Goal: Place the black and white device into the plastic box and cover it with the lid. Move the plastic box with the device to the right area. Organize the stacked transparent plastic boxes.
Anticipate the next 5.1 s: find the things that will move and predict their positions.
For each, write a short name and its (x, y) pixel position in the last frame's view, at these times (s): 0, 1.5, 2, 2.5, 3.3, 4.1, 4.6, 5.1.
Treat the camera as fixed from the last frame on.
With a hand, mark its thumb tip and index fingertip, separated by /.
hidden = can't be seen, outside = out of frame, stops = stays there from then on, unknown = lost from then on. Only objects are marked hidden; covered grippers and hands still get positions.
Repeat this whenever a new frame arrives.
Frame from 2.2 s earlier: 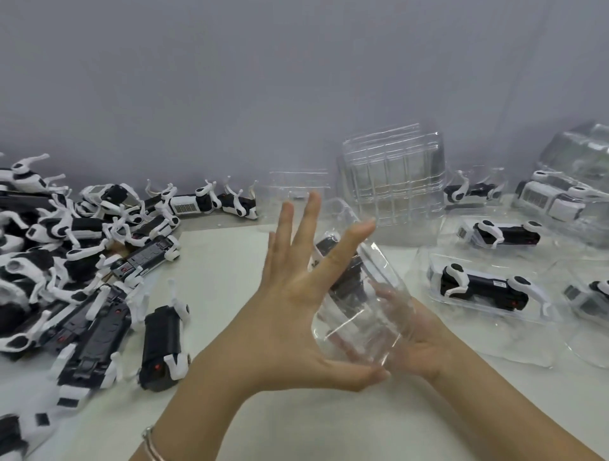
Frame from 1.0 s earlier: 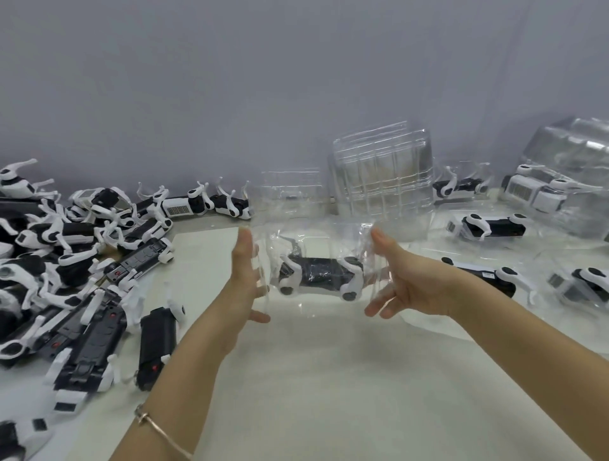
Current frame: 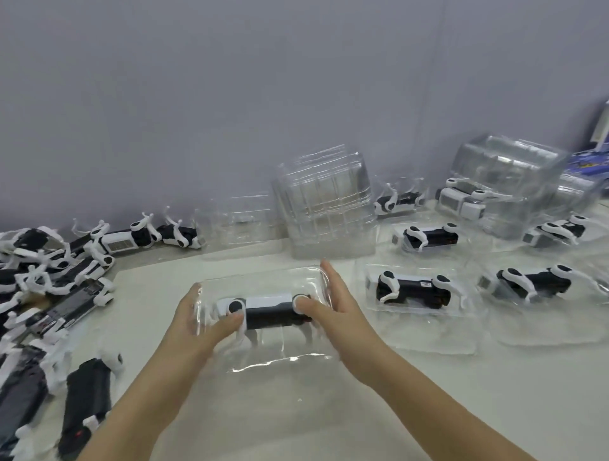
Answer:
black and white robot dog: (269, 312) (509, 252) (492, 257) stops
clear plastic tray: (266, 318) (507, 269) (488, 269) stops
stack of clear plastic trays: (324, 195) (324, 195) (324, 195) (324, 195) (324, 195) (296, 127) (269, 297) (252, 285)
left hand: (244, 313)/(204, 263) (453, 233)/(424, 230) (445, 247)/(411, 247) (306, 246)/(304, 247) (312, 272)/(315, 272) (286, 223)/(276, 210) (245, 263)/(234, 251) (270, 291)/(235, 249)
right hand: (289, 298)/(314, 252) outside outside (475, 114)/(489, 75) (351, 245)/(309, 186) (299, 191)/(315, 102) (294, 269)/(326, 215) (287, 279)/(307, 229)

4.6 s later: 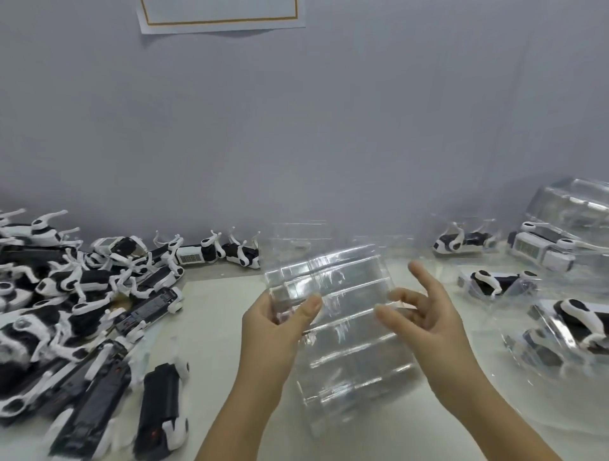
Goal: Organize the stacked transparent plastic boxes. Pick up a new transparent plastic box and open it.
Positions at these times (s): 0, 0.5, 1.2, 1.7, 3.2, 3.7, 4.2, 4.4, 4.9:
stack of clear plastic trays: (343, 333) (337, 321) (288, 301) (211, 246) (402, 223) stops
clear plastic tray: hidden hidden (407, 275) (364, 372) stops
black and white robot dog: (145, 312) (145, 312) (145, 312) (145, 312) (145, 312) (145, 312) (168, 295) (222, 257) (424, 287)
left hand: (323, 296)/(309, 281) (353, 330)/(318, 282) (300, 298)/(262, 255) (193, 243)/(187, 233) (334, 251)/(319, 222) (230, 290)/(218, 268) (170, 298)/(158, 293) (237, 257)/(231, 256) (361, 301)/(385, 267)
right hand: (369, 308)/(401, 255) (376, 321)/(389, 270) (444, 270)/(449, 235) (355, 404)/(341, 333) (420, 220)/(445, 169) (363, 351)/(351, 300) (420, 318)/(419, 291) (430, 297)/(437, 272) (420, 272)/(407, 267)

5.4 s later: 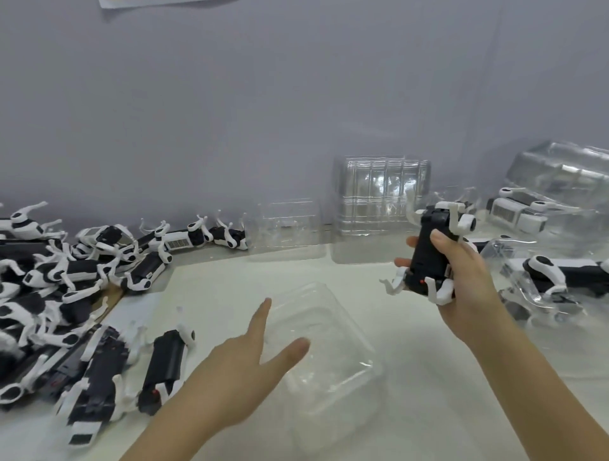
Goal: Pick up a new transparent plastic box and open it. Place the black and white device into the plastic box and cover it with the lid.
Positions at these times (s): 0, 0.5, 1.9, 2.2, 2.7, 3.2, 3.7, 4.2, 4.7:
clear plastic tray: (319, 356) (353, 353) (339, 351) (335, 352) (310, 315) (310, 315) (354, 404) (320, 339) (323, 299)
black and white robot dog: (434, 252) (425, 262) (341, 310) (340, 309) (409, 259) (375, 271) (359, 298) (346, 265) (327, 253)
left hand: (307, 338)/(274, 287) (343, 379)/(311, 326) (321, 389)/(291, 294) (321, 391)/(294, 295) (373, 436)/(368, 417) (361, 391)/(342, 352) (314, 454)/(301, 314) (296, 351)/(277, 281) (313, 336)/(276, 267)
right hand: (435, 237)/(421, 230) (422, 248)/(410, 235) (323, 327)/(316, 307) (324, 322)/(319, 303) (402, 248)/(409, 242) (367, 254)/(364, 266) (347, 296)/(351, 263) (340, 263)/(348, 238) (327, 262)/(317, 242)

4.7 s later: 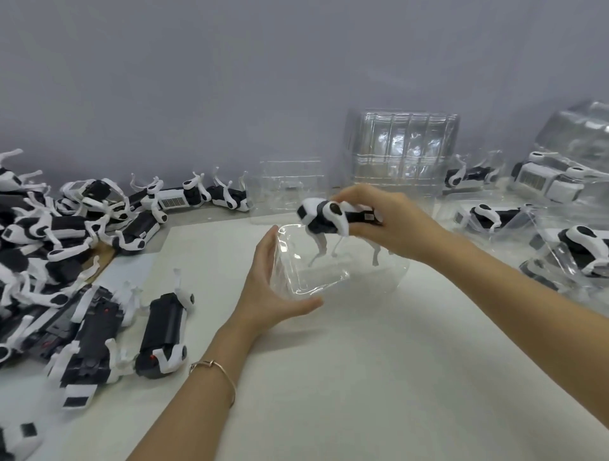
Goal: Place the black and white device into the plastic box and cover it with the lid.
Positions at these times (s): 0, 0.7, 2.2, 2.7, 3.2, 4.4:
clear plastic tray: (338, 266) (336, 272) (326, 219) (399, 240) (324, 199) (324, 201)
black and white robot dog: (341, 217) (329, 257) (331, 213) (367, 242) (331, 198) (320, 209)
left hand: (321, 304)/(282, 231) (318, 294)/(280, 235) (266, 178)/(259, 130) (389, 266)/(376, 200) (303, 242)/(313, 167) (298, 246)/(230, 156)
right hand: (341, 226)/(331, 203) (319, 263)/(308, 243) (368, 214)/(336, 216) unknown

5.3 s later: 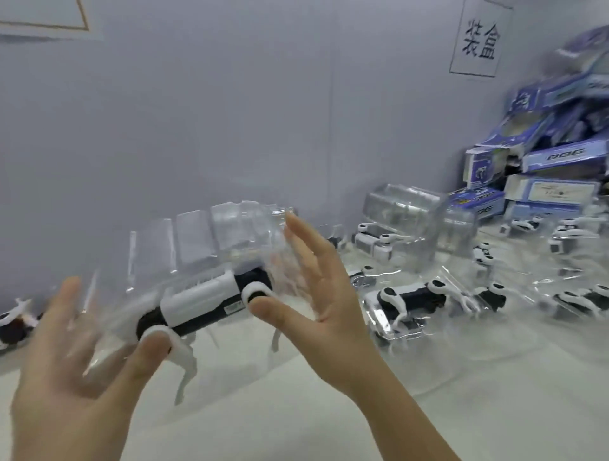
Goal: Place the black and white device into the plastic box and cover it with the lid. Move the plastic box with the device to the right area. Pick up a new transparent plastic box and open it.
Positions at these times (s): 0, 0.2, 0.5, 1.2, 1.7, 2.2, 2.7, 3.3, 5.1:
clear plastic tray: (195, 299) (290, 258) (402, 275) (395, 265) (441, 251) (441, 251) (441, 251) (441, 251) hidden
black and white robot dog: (202, 304) (291, 244) (403, 261) (397, 254) (444, 242) (444, 242) (444, 242) (444, 242) hidden
right hand: (250, 305)/(286, 216) (361, 211)/(379, 174) (445, 229)/(442, 223) (465, 277)/(470, 239) (580, 322)/outside (563, 319)/(588, 309) (504, 327)/(512, 311) (235, 220)/(244, 208) unknown

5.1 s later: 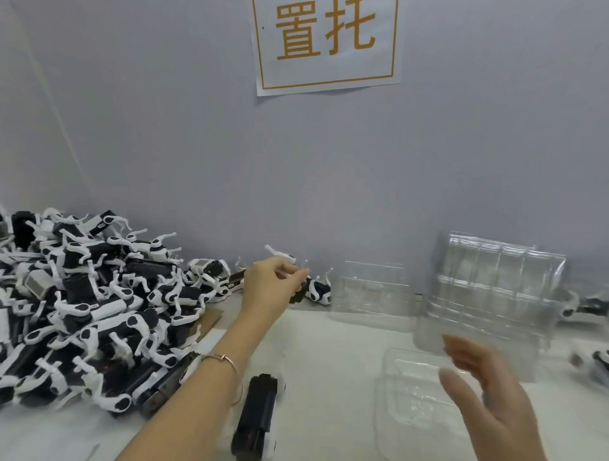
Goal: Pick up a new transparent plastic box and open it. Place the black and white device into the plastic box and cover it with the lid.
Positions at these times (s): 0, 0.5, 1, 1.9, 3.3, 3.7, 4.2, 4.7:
clear plastic tray: (433, 399) (433, 399) (450, 447) (472, 431) outside outside outside outside
black and white robot dog: hidden (519, 347) (552, 359) (523, 345) (436, 418) (432, 430) (433, 436) (448, 444)

